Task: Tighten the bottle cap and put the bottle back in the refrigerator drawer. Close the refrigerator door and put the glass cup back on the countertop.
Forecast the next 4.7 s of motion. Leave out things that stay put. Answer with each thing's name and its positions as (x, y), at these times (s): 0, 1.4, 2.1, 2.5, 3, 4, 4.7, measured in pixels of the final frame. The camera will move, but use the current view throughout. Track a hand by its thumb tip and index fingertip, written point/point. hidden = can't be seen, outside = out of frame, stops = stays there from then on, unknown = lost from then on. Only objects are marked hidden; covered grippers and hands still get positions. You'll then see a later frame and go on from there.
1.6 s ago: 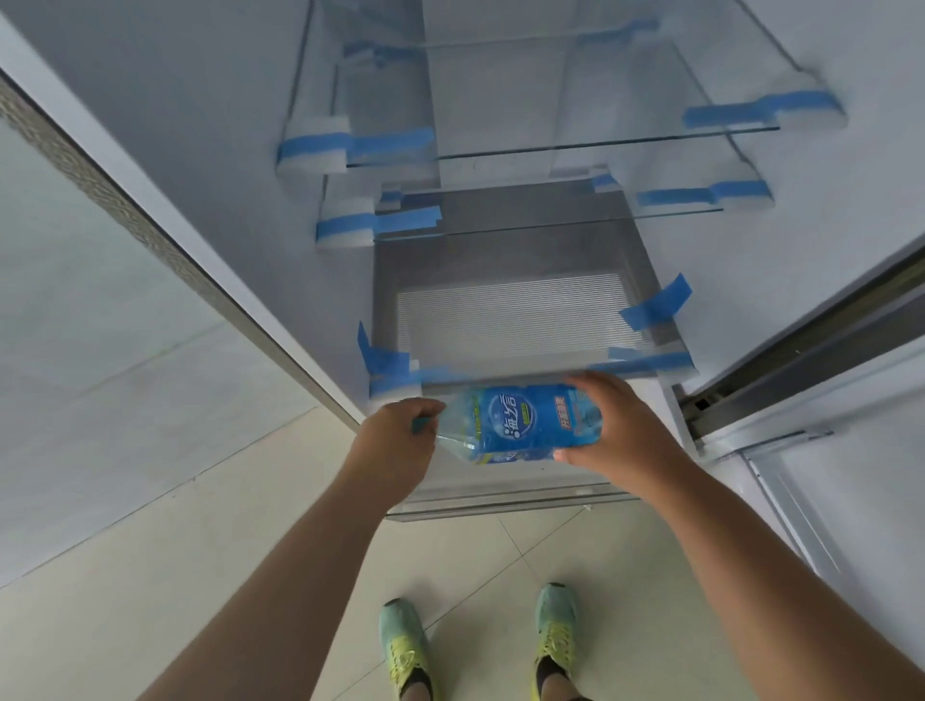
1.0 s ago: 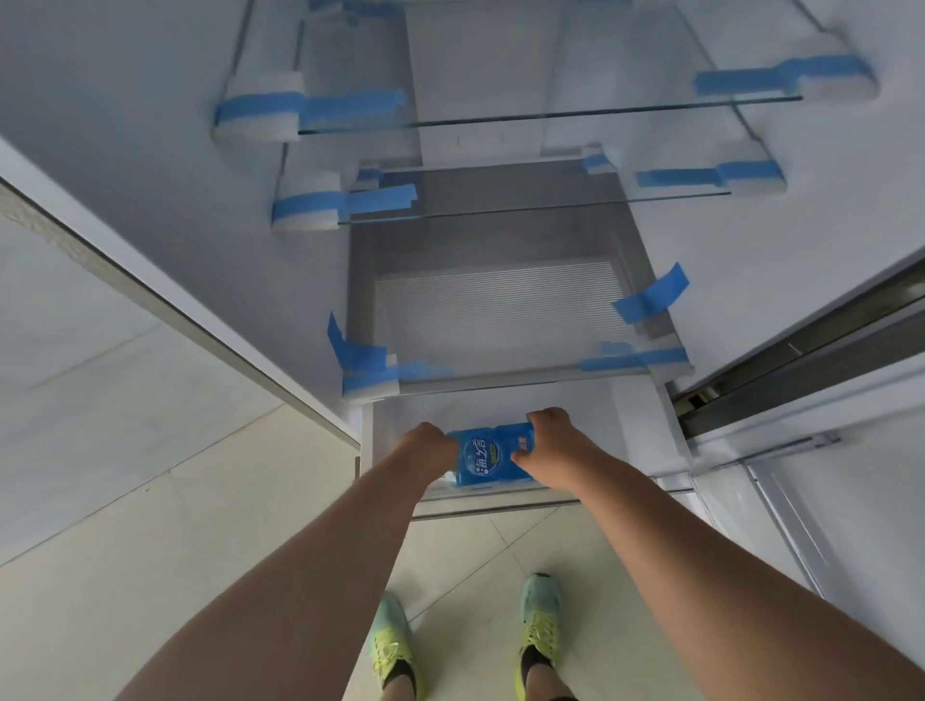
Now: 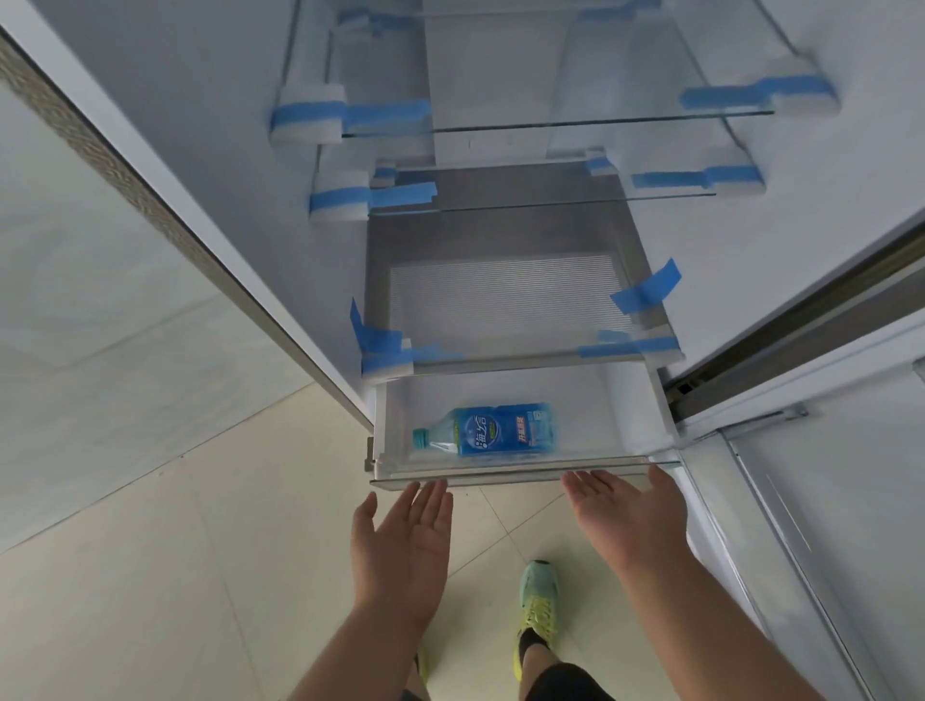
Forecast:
gray refrigerator door: (838, 520) (838, 520) (838, 520) hidden outside (714, 363) (521, 104)
left hand: (383, 495)/(427, 491) (605, 441)/(637, 398) unknown
right hand: (640, 465)/(591, 475) (733, 468)/(785, 419) unknown

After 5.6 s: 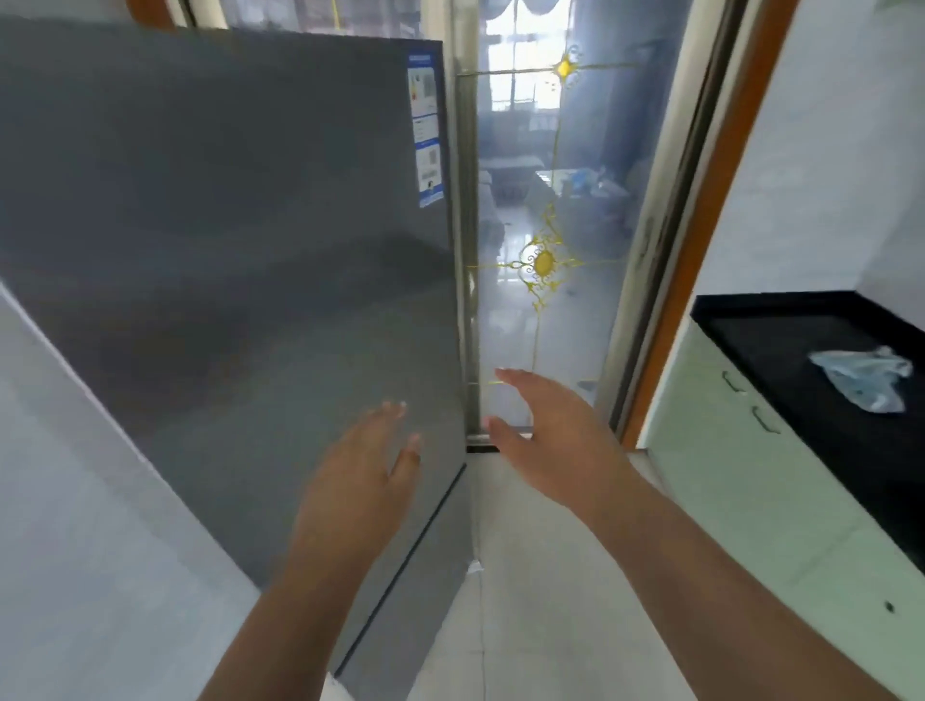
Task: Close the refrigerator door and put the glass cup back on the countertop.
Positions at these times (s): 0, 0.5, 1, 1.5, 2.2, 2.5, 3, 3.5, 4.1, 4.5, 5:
left hand: (411, 437)/(399, 399) outside unknown
right hand: (488, 414)/(497, 363) outside unknown

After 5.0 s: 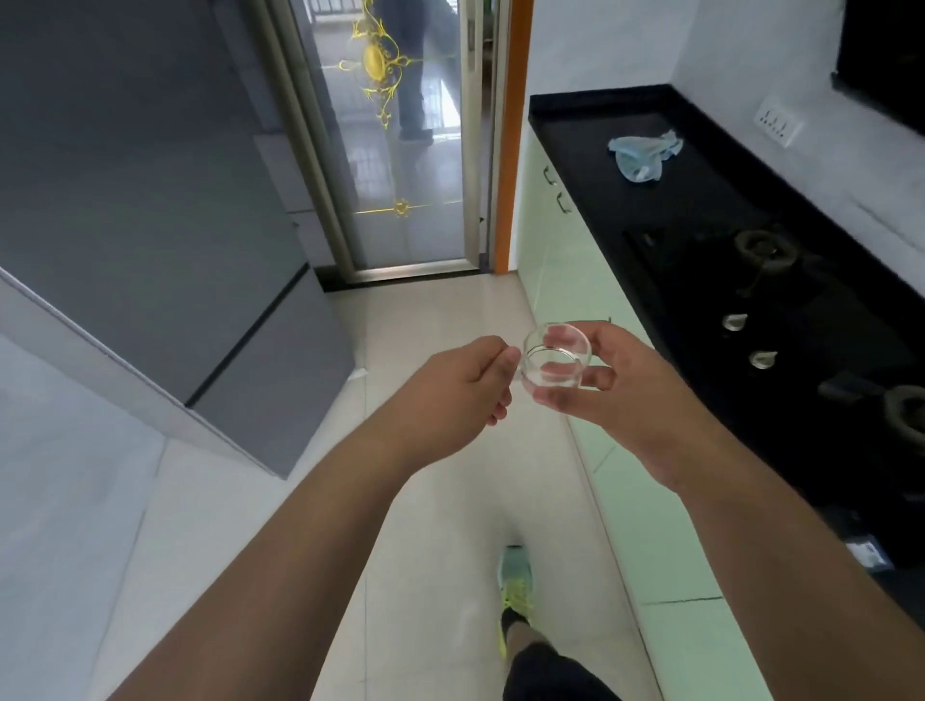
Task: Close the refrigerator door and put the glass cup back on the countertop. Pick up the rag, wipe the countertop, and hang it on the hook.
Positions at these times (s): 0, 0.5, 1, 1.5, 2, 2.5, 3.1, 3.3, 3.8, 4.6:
small glass cup with handle: (556, 358) (494, 156) (470, 70) (543, 38) (598, 28) (623, 56) (643, 96) (650, 94) stops
left hand: (512, 345)/(510, 384) (468, 157)/(470, 181) (454, 69)/(448, 86) (532, 34)/(524, 49) (590, 24)/(582, 35) (616, 52)/(610, 61) (630, 97)/(635, 100) (638, 97)/(642, 97) (646, 95)/(651, 93) (627, 130)/(638, 132)
right hand: (536, 396)/(548, 336) (484, 186)/(490, 153) (456, 88)/(473, 68) (528, 56)/(546, 41) (583, 38)/(603, 30) (611, 64)/(629, 56) (634, 101)/(653, 97) (641, 100)/(658, 97) (650, 105)/(671, 100) (624, 141)/(652, 132)

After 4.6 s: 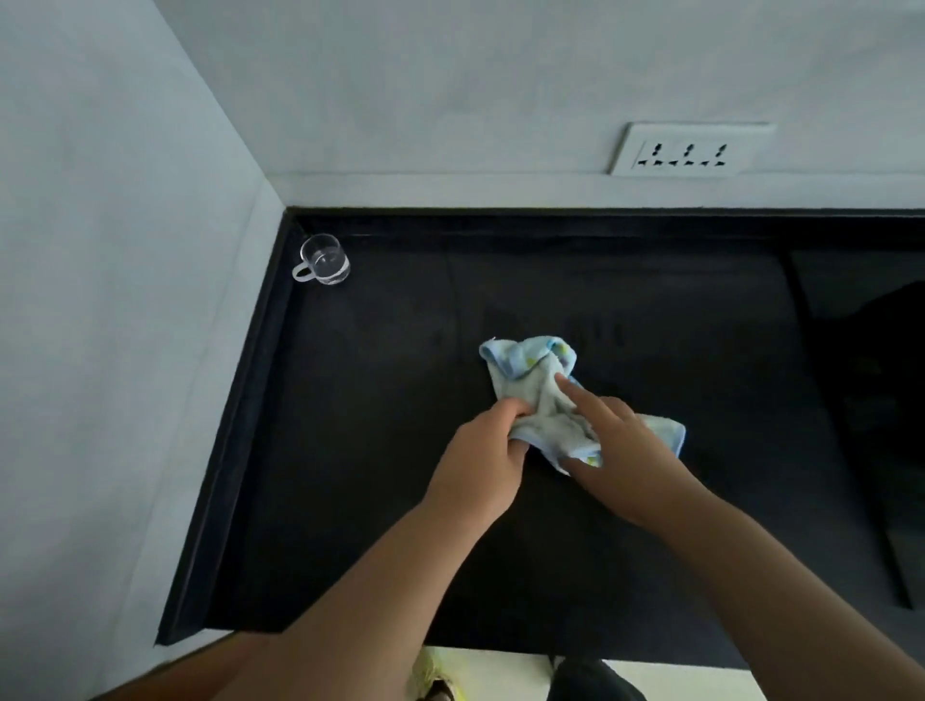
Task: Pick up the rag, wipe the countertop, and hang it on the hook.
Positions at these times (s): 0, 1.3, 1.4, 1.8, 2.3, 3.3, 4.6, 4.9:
light blue polka-dot rag: (556, 405) hidden hidden hidden hidden hidden outside outside

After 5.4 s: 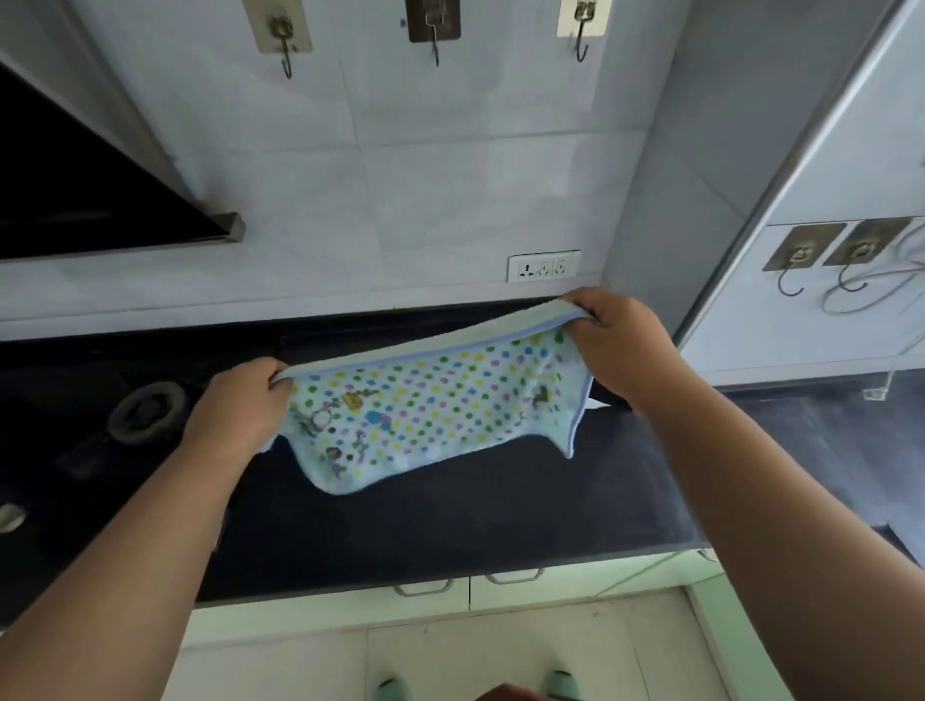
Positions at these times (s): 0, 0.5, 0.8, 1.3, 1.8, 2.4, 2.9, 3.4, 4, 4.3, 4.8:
light blue polka-dot rag: (434, 402) (424, 371) (434, 407) (437, 442) (439, 447) (423, 444) (502, 378) (415, 380) (454, 462) (494, 478) (510, 399)
left hand: (278, 377)/(287, 373) (284, 354)/(297, 353) (280, 314)/(285, 318) (388, 441)/(375, 408) (435, 428)/(423, 404) (423, 436)/(413, 410) (508, 363)/(497, 344) (404, 370)/(393, 347) (468, 458)/(453, 427) (497, 472)/(501, 457) (502, 335)/(523, 336)
right hand: (580, 318)/(550, 312) (574, 332)/(550, 318) (591, 307)/(578, 310) (497, 413)/(497, 393) (455, 425)/(466, 398) (430, 418)/(436, 388) (518, 361)/(533, 338) (414, 366)/(432, 342) (478, 457)/(487, 425) (512, 466)/(519, 439) (550, 339)/(522, 341)

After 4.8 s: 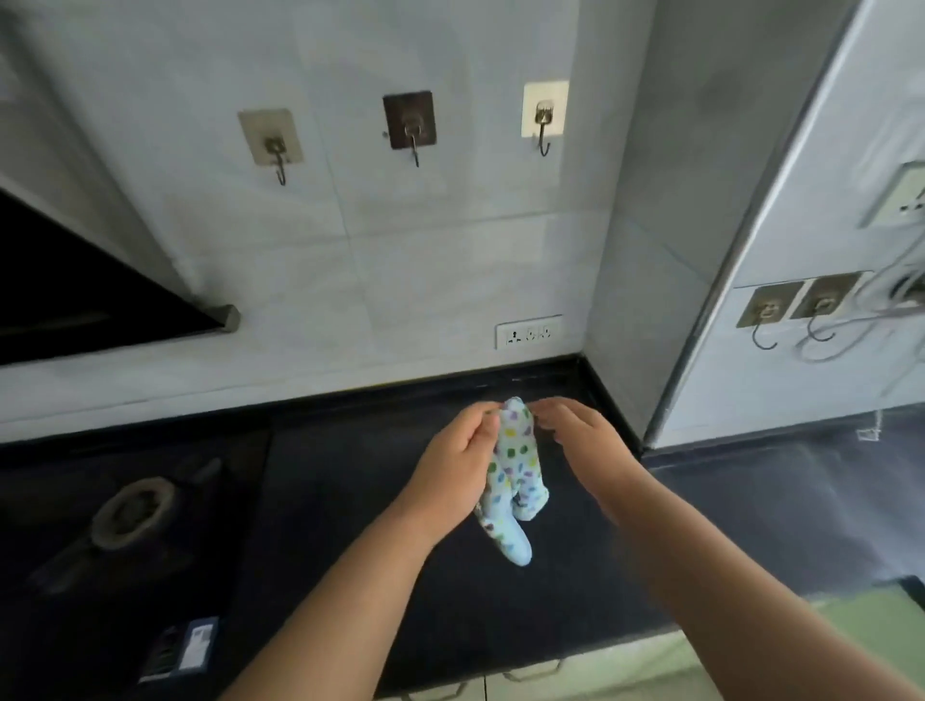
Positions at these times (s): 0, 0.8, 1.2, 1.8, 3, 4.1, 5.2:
light blue polka-dot rag: (510, 477) (451, 357) (493, 453) (456, 331) (413, 338) (380, 317) (419, 196)
left hand: (496, 412)/(517, 410) (420, 256)/(419, 231) (408, 342)/(387, 383) (408, 357)/(396, 332) (284, 268)/(257, 180) (277, 275)/(234, 172) (323, 162)/(312, 107)
right hand: (543, 410)/(516, 414) (493, 248)/(455, 281) (440, 244)/(423, 250) (493, 211)/(496, 193) (549, 241)/(544, 172) (549, 248)/(526, 210) (509, 144)/(487, 106)

